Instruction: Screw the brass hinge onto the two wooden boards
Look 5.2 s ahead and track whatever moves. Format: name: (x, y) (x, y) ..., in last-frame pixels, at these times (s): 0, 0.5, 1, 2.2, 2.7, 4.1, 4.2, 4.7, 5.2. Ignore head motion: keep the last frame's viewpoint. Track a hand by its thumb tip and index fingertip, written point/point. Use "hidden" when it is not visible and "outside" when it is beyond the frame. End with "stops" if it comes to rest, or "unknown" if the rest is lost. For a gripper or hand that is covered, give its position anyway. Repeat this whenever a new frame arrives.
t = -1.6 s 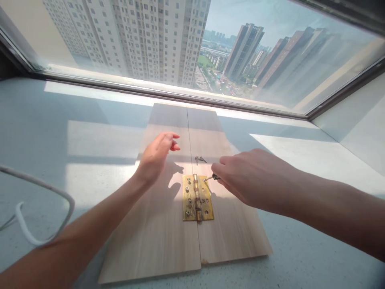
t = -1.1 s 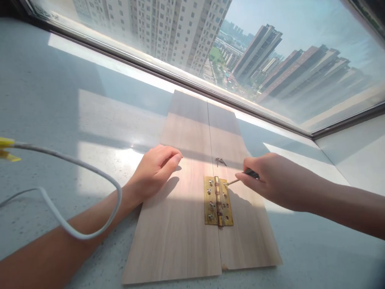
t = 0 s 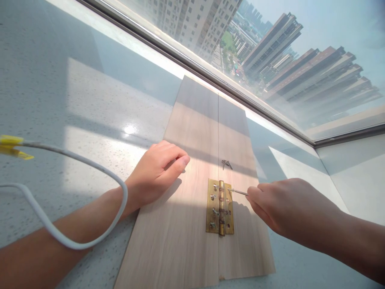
black-handled screwdriver: (254, 196) (250, 190) (240, 192) (244, 192) (245, 192) (260, 174) (268, 199) (251, 210) (251, 214)
right hand: (260, 199)/(270, 213) (249, 186)/(262, 199) (261, 198)/(256, 208) (262, 198)/(257, 210) (245, 197)/(254, 199) (255, 174)/(248, 167) (257, 188)/(252, 181) (240, 203)/(236, 201) (239, 206)/(234, 204)

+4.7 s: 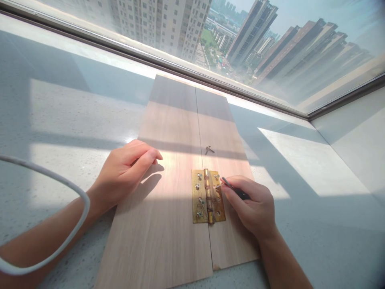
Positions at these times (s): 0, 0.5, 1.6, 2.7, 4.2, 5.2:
black-handled screwdriver: (236, 191) (236, 195) (234, 193) (238, 189) (247, 193) (242, 184)
right hand: (226, 186)/(221, 185) (224, 190)/(218, 189) (221, 189)/(217, 190) (224, 186)/(223, 192) (240, 185)/(237, 180) (242, 184)/(236, 190)

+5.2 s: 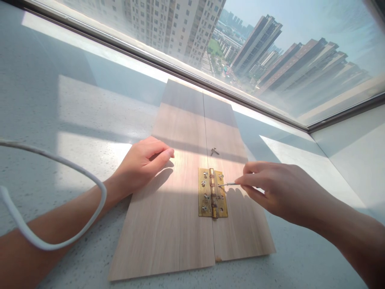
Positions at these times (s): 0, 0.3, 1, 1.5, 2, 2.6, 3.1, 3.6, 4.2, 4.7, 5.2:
black-handled screwdriver: (245, 185) (238, 191) (236, 176) (233, 180) (227, 181) (229, 185) (249, 175) (248, 179) (245, 180) (243, 182) (240, 183)
right hand: (245, 184)/(239, 190) (252, 190)/(252, 202) (228, 180)/(223, 183) (226, 182)/(224, 186) (220, 188)/(230, 187) (222, 184)/(237, 192) (241, 181)/(244, 181) (245, 183)/(245, 187) (247, 182)/(256, 189) unknown

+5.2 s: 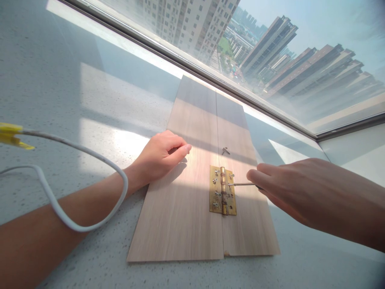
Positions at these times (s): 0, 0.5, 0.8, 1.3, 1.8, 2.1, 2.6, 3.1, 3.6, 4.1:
black-handled screwdriver: (254, 184) (252, 187) (250, 187) (246, 189) (249, 185) (236, 189) (250, 186) (246, 185) (246, 184) (237, 186)
right hand: (264, 186)/(274, 195) (271, 190)/(269, 198) (259, 187)/(269, 199) (262, 195)/(256, 204) (254, 185)/(260, 194) (257, 194)/(251, 205) (259, 190)/(250, 193) (270, 186)/(264, 199) (259, 187)/(263, 198) (257, 197)/(249, 203)

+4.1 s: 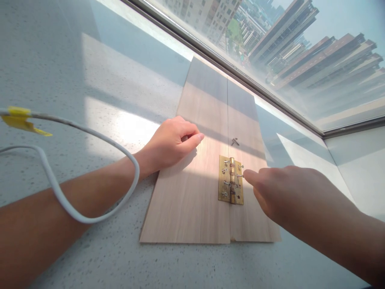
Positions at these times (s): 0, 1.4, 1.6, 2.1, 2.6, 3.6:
left hand: (199, 135)/(195, 149) (199, 135)/(194, 149) (200, 135)/(194, 149) (201, 136)/(195, 149) (199, 136)/(194, 149) (207, 146)/(202, 152)
right hand: (268, 189)/(260, 194) (268, 187)/(256, 195) (262, 177)/(265, 188) (264, 192)/(258, 203) (264, 181)/(260, 187) (269, 186)/(258, 191)

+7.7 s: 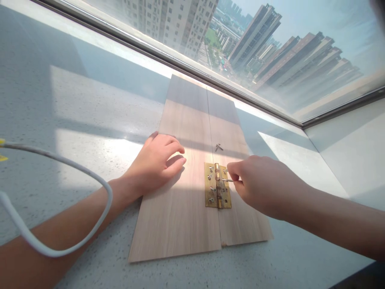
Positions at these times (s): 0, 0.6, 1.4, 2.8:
black-handled screwdriver: (237, 181) (277, 186) (265, 183) hidden
left hand: (184, 158)/(183, 157) (277, 200)/(286, 180) (278, 189)/(270, 194) (281, 168)/(261, 193)
right hand: (243, 181)/(243, 186) (297, 141)/(260, 134) (279, 164)/(263, 168) (265, 163)/(255, 171)

